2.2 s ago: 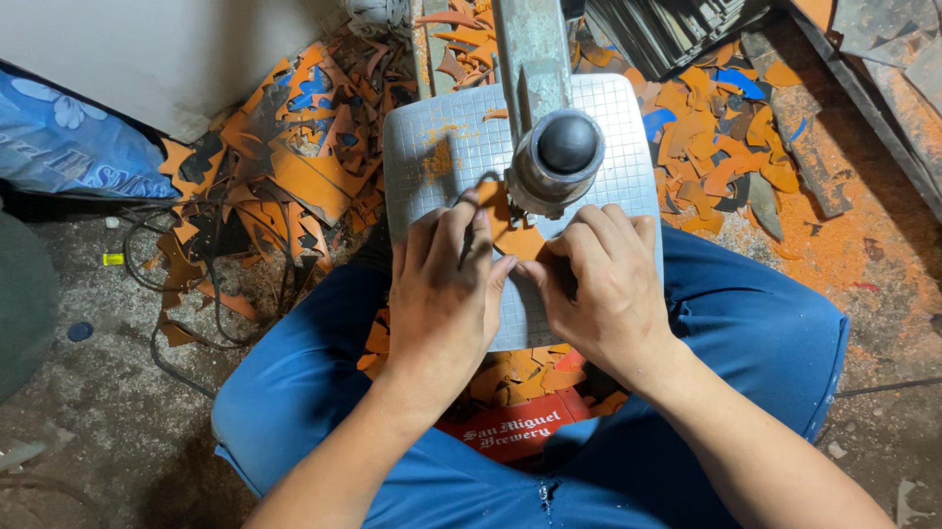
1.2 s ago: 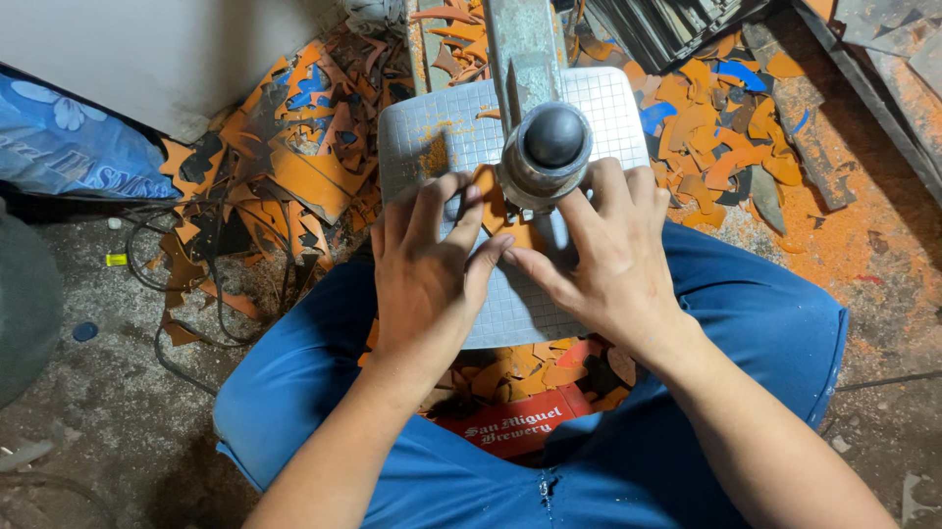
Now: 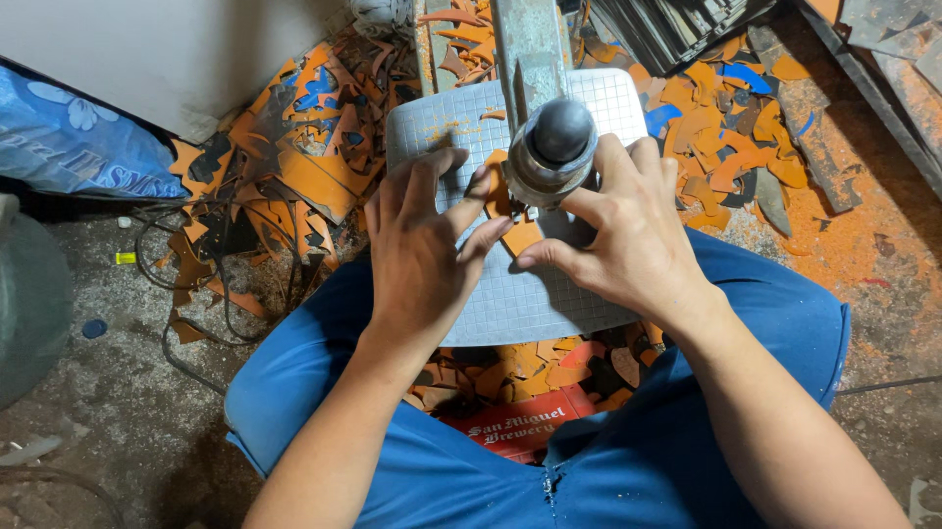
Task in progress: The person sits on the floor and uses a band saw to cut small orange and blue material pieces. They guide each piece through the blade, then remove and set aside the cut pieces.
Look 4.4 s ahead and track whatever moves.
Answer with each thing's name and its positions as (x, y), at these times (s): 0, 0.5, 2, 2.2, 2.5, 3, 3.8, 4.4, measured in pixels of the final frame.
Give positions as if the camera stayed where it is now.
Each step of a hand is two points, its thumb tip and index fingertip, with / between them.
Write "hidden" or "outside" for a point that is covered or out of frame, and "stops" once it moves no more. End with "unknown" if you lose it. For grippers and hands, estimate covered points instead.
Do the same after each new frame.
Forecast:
flat curved orange piece: (505, 209) (506, 205) (505, 200) (505, 199) (503, 196) (503, 193) (503, 189) (506, 185)
left hand: (505, 229)/(488, 180) (505, 226)/(487, 177) (528, 246)/(493, 167) (529, 245)/(496, 163) (528, 245)/(496, 158) (528, 244)/(493, 154) (517, 244)/(506, 149) (509, 244)/(502, 161)
right hand: (522, 266)/(557, 210) (519, 263)/(551, 200) (579, 221)/(574, 205) (583, 221)/(567, 200) (580, 223)/(574, 207) stops

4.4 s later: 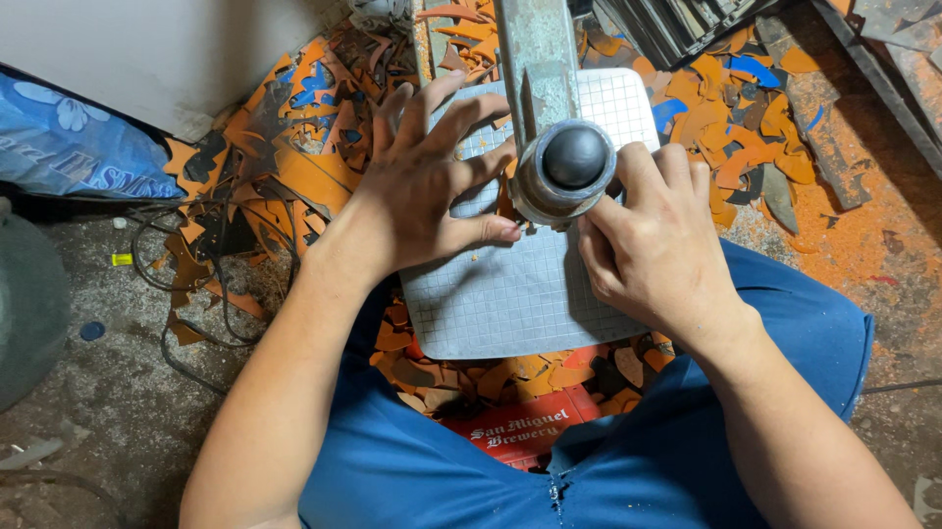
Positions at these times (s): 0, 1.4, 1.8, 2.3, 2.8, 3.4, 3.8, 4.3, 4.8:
flat curved orange piece: hidden hidden hidden (596, 372) (585, 297) (555, 291) (547, 325) (546, 321) (521, 289)
left hand: (512, 249)/(505, 164) (551, 384)/(542, 366) (545, 357)/(539, 344) (583, 401)/(583, 365) (566, 350)/(541, 293) (521, 322)/(506, 295) (502, 308)/(512, 291) (506, 296)/(502, 282) (525, 328)/(506, 275)
right hand: (584, 225)/(584, 207) (664, 227)/(700, 251) (637, 477)/(632, 462) (618, 392)/(601, 365) (605, 292)/(603, 271) (601, 318)/(593, 278) (588, 376)/(584, 326) (579, 357)/(570, 303) (566, 306)/(573, 261)

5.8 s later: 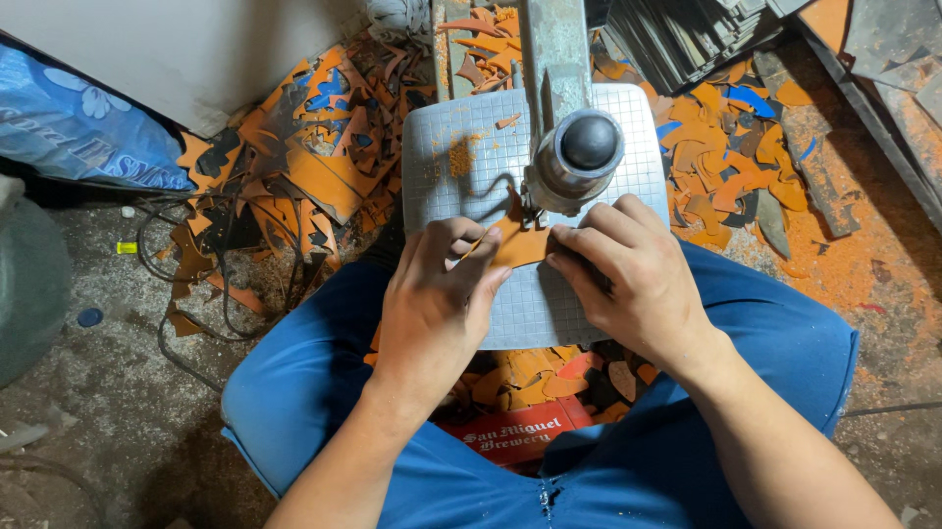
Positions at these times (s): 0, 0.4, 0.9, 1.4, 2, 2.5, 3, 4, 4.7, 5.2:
flat curved orange piece: (509, 247) (509, 245) (511, 243) (510, 241) (510, 238) (509, 232) (510, 228) (507, 219) (507, 212) (507, 207)
left hand: (504, 274)/(497, 239) (503, 271)/(494, 235) (506, 269)/(497, 239) (505, 264)/(499, 236) (505, 260)/(503, 236) (506, 254)/(502, 221) (507, 252)/(503, 220) (505, 245)/(501, 210) (500, 236)/(500, 209) (505, 234)/(497, 205)
right hand: (556, 263)/(556, 236) (561, 268)/(551, 236) (562, 271)/(552, 236) (561, 271)/(554, 236) (558, 289)/(553, 247) (555, 283)/(552, 246) (554, 277)/(553, 231) (558, 268)/(551, 227) (559, 262)/(553, 231) (556, 256)/(554, 227)

